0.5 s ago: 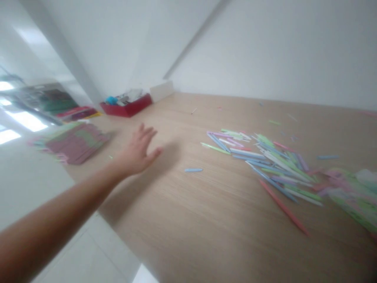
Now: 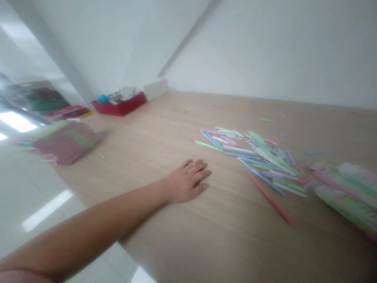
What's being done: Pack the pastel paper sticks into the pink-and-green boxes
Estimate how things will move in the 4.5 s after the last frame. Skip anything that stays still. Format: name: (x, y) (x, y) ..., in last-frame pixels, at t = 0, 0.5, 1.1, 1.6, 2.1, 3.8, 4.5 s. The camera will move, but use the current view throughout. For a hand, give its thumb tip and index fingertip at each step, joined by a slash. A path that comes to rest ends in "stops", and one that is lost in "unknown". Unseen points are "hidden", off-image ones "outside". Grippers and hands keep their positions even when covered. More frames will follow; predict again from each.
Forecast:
pink-and-green box marked 5: (346, 209) (334, 225) (259, 192) (279, 199) (279, 208) (273, 202) (242, 204)
left hand: (207, 187)/(211, 172) (213, 169)/(215, 151) (233, 187)/(235, 180) (231, 191)/(234, 172) (233, 205)/(240, 186) (220, 186)/(219, 187) (233, 234)/(242, 210)

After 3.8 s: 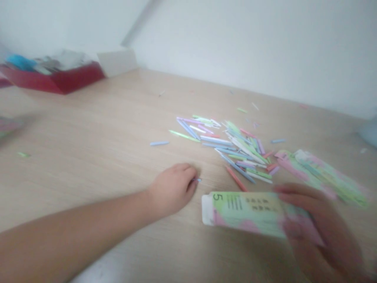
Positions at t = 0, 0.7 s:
pink-and-green box marked 5: (259, 215) (219, 213)
coral red stick: (237, 179) (245, 189)
left hand: (196, 181)/(195, 182) (208, 233)/(217, 204)
right hand: (283, 219)/(277, 204) (234, 193)/(226, 180)

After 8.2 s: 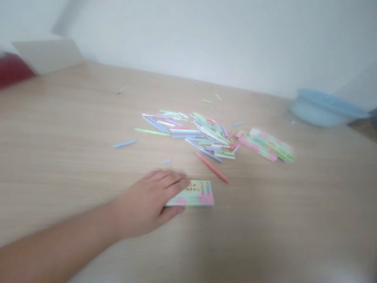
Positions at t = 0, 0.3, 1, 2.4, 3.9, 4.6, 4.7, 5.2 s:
pink-and-green box marked 5: (190, 193) (190, 191) (189, 189) (189, 190) (188, 192) (186, 190) (187, 190) (175, 190)
pastel blue stick: (124, 144) (124, 144) (124, 144) (124, 144) (124, 144) (124, 144) (124, 144) (158, 166)
pastel blue stick: hidden hidden hidden (189, 153) (165, 149) (225, 186) (230, 192) (211, 186)
left hand: (181, 206)/(191, 184) (181, 206)/(191, 185) (180, 204)/(190, 182) (180, 205)/(190, 183) (180, 207)/(189, 183) (179, 205)/(188, 179) (179, 205)/(188, 180) (162, 170)/(162, 163)

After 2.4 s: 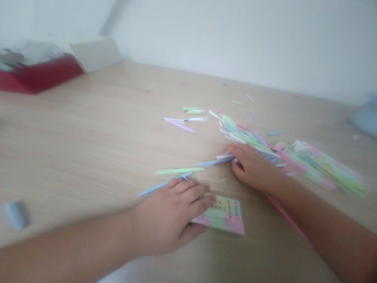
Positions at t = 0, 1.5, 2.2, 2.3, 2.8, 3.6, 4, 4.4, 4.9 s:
pink-and-green box marked 5: (218, 215) (217, 216) (215, 214) (216, 215) (203, 213) stops
pastel green stick: (180, 171) (180, 171) (180, 171) (180, 171) (180, 171) (180, 171) (180, 171) (193, 154) (190, 163)
pastel blue stick: (160, 186) (160, 186) (160, 186) (160, 186) (182, 176) (187, 186) (184, 186) stops
pastel blue stick: (214, 162) (189, 155) (269, 222) (273, 230) (241, 209) (245, 204) (233, 175) (200, 154) (205, 167)
left hand: (205, 228)/(216, 202) (204, 230)/(216, 202) (203, 227)/(215, 197) (203, 227)/(214, 198) (187, 180)/(186, 171) (182, 178)/(180, 179) (194, 189)/(190, 185) (192, 187)/(187, 185) (180, 164)/(185, 162)
right hand: (233, 162)/(224, 152) (188, 157)/(188, 156) (254, 222)/(272, 233) (254, 227)/(274, 240) (236, 219)/(245, 216) (252, 208)/(245, 203) (228, 178)/(225, 172) (198, 156)/(199, 156) (198, 172)/(200, 163)

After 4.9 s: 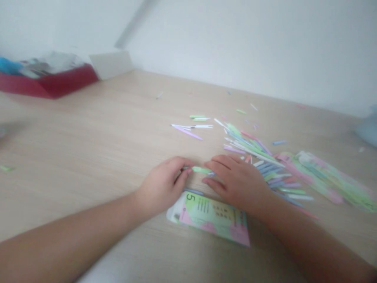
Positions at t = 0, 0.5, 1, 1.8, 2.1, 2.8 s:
pink-and-green box marked 5: (210, 217) (210, 217) (210, 217) (219, 214) (217, 211) (216, 212)
pastel green stick: (200, 170) (204, 169) (206, 188) (226, 182) (223, 187) (220, 185)
pastel blue stick: (212, 174) (229, 175) (216, 196) (231, 186) (227, 192) (224, 190)
left hand: (188, 170)/(193, 168) (185, 166)/(187, 164) (201, 197)/(202, 192) (205, 229)/(217, 191) (204, 222)/(212, 192) (205, 221)/(212, 190)
right hand: (206, 178)/(207, 169) (220, 177)/(219, 174) (218, 186)/(214, 189) (213, 189)/(231, 183) (211, 189)/(226, 186) (205, 195)/(222, 181)

